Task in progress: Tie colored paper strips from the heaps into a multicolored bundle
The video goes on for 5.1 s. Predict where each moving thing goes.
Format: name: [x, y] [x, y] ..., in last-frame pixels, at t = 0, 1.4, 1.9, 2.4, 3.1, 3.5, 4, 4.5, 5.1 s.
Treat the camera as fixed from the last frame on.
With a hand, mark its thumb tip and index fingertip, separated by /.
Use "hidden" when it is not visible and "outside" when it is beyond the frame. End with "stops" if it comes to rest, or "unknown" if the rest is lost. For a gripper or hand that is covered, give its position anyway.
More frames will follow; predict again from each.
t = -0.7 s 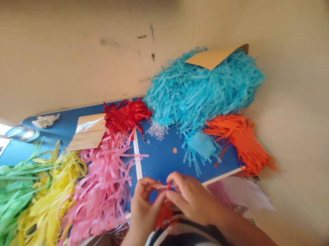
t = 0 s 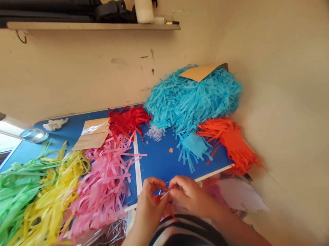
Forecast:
light blue fringed paper sheet: [194, 146] [191, 141] [174, 125] [151, 163] [159, 162] [169, 163] [163, 163] [162, 163] [167, 161]
orange paper tassel: [166, 208] hidden [158, 197] stops
white string: [165, 194] [233, 161] hidden hidden hidden hidden hidden hidden hidden
right hand: [171, 190]/[171, 192] [196, 151]/[195, 146] [178, 126]/[173, 129] [162, 169]/[157, 170] [162, 163]/[154, 158] [192, 164]/[190, 160] [178, 166]/[171, 165] [174, 168]/[171, 171] [173, 156]/[177, 160]

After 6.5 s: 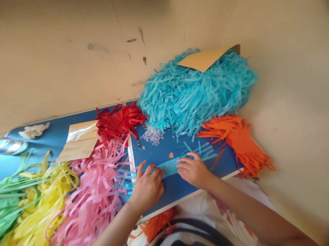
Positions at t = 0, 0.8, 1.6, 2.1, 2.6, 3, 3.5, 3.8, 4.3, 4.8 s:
left hand: [162, 181]/[166, 173] [159, 177]/[164, 176] [159, 174]/[159, 177] [159, 169]/[154, 177] [161, 174]/[165, 172] [161, 171]/[163, 173] [156, 171]/[156, 175] [156, 169]/[154, 175] [159, 172]/[163, 170] [156, 175]/[163, 172]
right hand: [180, 170]/[179, 174] [177, 169]/[173, 168] [173, 166]/[176, 169] [175, 163]/[178, 166] [175, 168]/[175, 170] [170, 167]/[171, 167] [176, 162]/[179, 163] [177, 161]/[180, 161] [169, 165]/[171, 168] [173, 166]/[172, 168]

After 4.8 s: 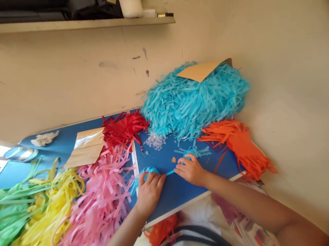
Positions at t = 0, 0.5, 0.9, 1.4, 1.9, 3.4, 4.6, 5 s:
light blue fringed paper sheet: [170, 173] [171, 171] [171, 171] [173, 170] [165, 173] [182, 230] [170, 216] [167, 189]
left hand: [160, 178]/[166, 176] [158, 176]/[161, 177] [159, 175]/[159, 178] [160, 177]/[167, 175] [162, 175]/[166, 176] [157, 198]/[163, 199] [158, 194]/[165, 195] [166, 193]/[167, 198]
right hand: [176, 169]/[174, 171] [180, 166]/[184, 169] [182, 165]/[184, 166] [179, 165]/[180, 163] [167, 172]/[169, 173] [169, 198]/[166, 207] [168, 185]/[172, 182] [171, 179]/[175, 182]

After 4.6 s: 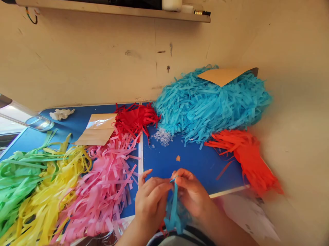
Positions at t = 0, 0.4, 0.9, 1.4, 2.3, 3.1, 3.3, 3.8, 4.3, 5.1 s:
light blue fringed paper sheet: [174, 208] [174, 183] [167, 201] [164, 198] [160, 210] [160, 178] [160, 179] [161, 191] [158, 181] [160, 174]
small clear bead: hidden hidden hidden hidden [171, 177] [174, 182] [173, 183] [173, 184] [174, 184] [177, 186]
left hand: [165, 186]/[172, 188] [171, 187]/[173, 191] [171, 186]/[168, 187] [162, 176]/[165, 180] [165, 180]/[167, 179] [168, 185]/[170, 184] [169, 184]/[169, 186] [168, 188]/[169, 190] [169, 189]/[172, 190] [169, 189]/[175, 191]
right hand: [177, 179]/[179, 178] [180, 174]/[182, 178] [175, 180]/[177, 184] [181, 141]/[179, 141] [171, 176]/[172, 175] [176, 181]/[173, 183] [174, 183]/[174, 185] [176, 183]/[174, 183] [174, 186]/[175, 184] [178, 185]/[179, 188]

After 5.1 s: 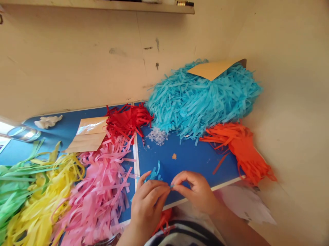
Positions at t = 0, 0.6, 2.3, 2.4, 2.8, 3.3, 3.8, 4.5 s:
light blue fringed paper sheet: [154, 176] [162, 179] hidden hidden [168, 217] [166, 212] [161, 206] [138, 235]
white string: hidden [179, 190] [235, 180] [220, 183] [164, 187] [165, 188] [170, 183] [227, 177]
small clear bead: [172, 186] [178, 189] hidden hidden hidden hidden hidden hidden
left hand: [165, 189]/[170, 191] [174, 191]/[171, 195] unknown
right hand: [173, 185]/[174, 187] [186, 189]/[186, 192] [292, 130]/[289, 136] [263, 142]/[258, 148] [172, 187]/[169, 193] [170, 189]/[168, 197] [172, 189]/[174, 199] [275, 120]/[256, 127]

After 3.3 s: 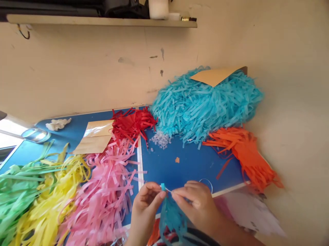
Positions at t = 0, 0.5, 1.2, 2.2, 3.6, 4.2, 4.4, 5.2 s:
light blue fringed paper sheet: [171, 215] [166, 209] [141, 239] hidden hidden hidden hidden hidden
red fringed paper sheet: hidden hidden hidden [130, 125] [131, 126] [136, 126] [136, 123] [127, 113]
white string: [169, 191] [174, 186] [231, 180] hidden hidden hidden hidden hidden
left hand: [163, 192]/[159, 190] [171, 198]/[167, 189] [176, 229]/[181, 226] [126, 125]/[123, 124] [128, 128]/[126, 125] [135, 126]/[133, 125] [134, 124]/[132, 124] [127, 120]/[127, 118]
right hand: [175, 191]/[172, 199] [176, 192]/[178, 202] [278, 125]/[260, 132] [126, 118]/[127, 115] [137, 125]/[140, 125] [139, 124]/[139, 124] [139, 122]/[138, 122] [126, 95]/[126, 96]

